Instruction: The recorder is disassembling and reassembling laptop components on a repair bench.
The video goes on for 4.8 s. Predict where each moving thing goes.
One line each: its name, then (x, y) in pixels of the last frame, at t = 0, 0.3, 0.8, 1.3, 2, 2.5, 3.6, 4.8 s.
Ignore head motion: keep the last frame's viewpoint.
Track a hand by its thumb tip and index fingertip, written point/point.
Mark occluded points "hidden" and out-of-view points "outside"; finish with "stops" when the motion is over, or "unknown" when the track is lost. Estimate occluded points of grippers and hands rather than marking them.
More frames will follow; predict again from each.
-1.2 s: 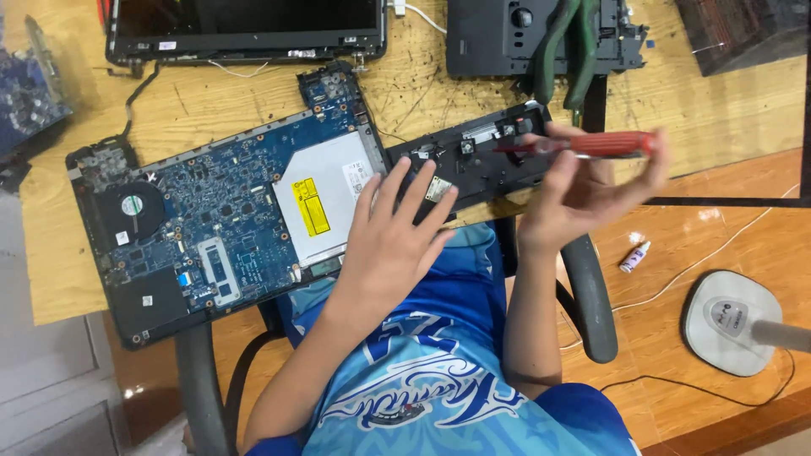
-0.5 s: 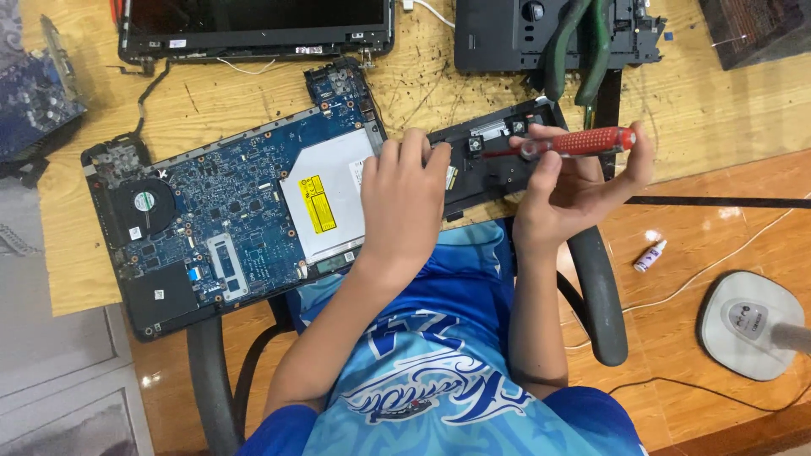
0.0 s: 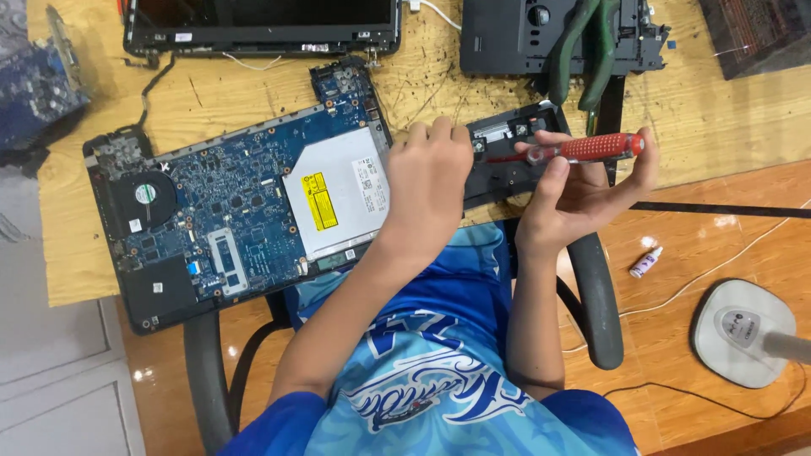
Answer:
red-handled screwdriver: (570, 151) (554, 159) (299, 191) (119, 245) (166, 254) (173, 253) (201, 222) (179, 271)
left hand: (449, 164)/(457, 150) (404, 185)/(399, 173) (208, 238)/(197, 205) (178, 295)/(172, 283) (163, 307)/(156, 302) (189, 305)/(181, 299) (220, 312)/(203, 297) (224, 313)/(192, 302)
right hand: (556, 155)/(641, 139) (543, 160)/(633, 147) (307, 197)/(332, 149) (152, 258)/(81, 217) (187, 260)/(154, 213) (191, 260)/(160, 210) (212, 226)/(202, 170) (205, 279)/(155, 240)

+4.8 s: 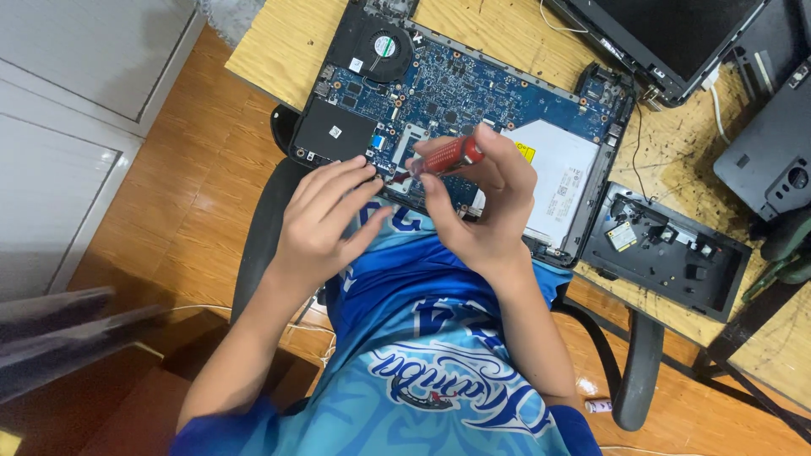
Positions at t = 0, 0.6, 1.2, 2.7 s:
left hand: (386, 211)/(378, 183) (377, 192)/(376, 177) (360, 206)/(373, 178) (374, 206)/(378, 180)
right hand: (425, 178)/(480, 126) (432, 171)/(497, 123) (428, 176)/(489, 131) (414, 179)/(463, 127)

